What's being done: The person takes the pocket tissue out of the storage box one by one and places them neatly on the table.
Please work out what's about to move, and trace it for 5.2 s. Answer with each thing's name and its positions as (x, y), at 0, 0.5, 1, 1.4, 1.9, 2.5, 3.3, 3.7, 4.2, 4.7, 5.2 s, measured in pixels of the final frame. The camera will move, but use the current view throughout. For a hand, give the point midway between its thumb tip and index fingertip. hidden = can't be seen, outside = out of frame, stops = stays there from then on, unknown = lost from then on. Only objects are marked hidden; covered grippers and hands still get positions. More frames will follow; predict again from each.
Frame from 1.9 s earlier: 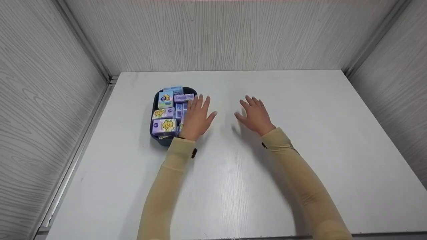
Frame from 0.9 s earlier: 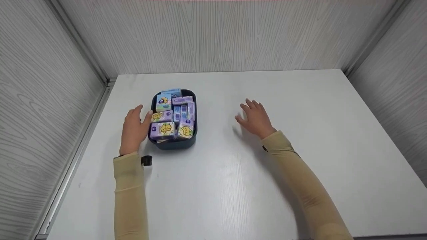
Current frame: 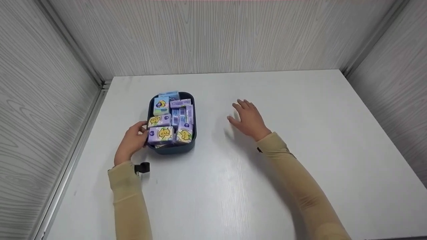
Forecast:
purple tissue pack with yellow cartoon: (185, 133) (185, 133) (184, 133) (183, 133) (183, 132) (196, 118) (218, 110) (216, 110) (217, 106) stops
right hand: (228, 108) (209, 109) (178, 127) (175, 129) (174, 128) (187, 113) (211, 104) (211, 107) (206, 101) (172, 119) (162, 134)

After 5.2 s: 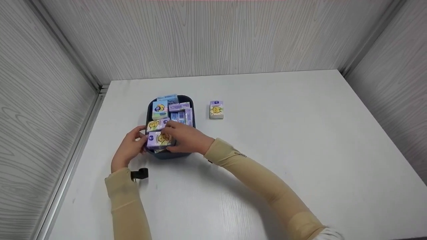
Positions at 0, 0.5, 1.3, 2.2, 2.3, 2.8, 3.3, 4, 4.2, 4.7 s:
purple tissue pack with yellow cartoon: (161, 139) (164, 131) (239, 104) (233, 111) (231, 110) stops
right hand: (161, 139) (166, 129) (237, 104) (231, 109) (230, 108) (228, 105) (212, 106) (182, 119) stops

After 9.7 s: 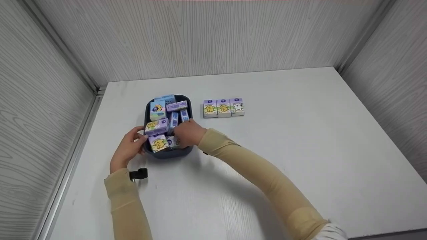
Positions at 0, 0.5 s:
blue tissue pack with yellow cartoon: (179, 141) (183, 126)
right hand: (178, 139) (179, 123)

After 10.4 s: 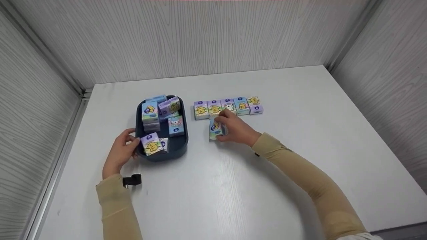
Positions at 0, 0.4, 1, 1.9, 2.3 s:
blue tissue pack with round cartoon emblem: (216, 129) (214, 131) (205, 128) stops
right hand: (212, 127) (211, 131) (203, 128) (200, 126) (184, 106)

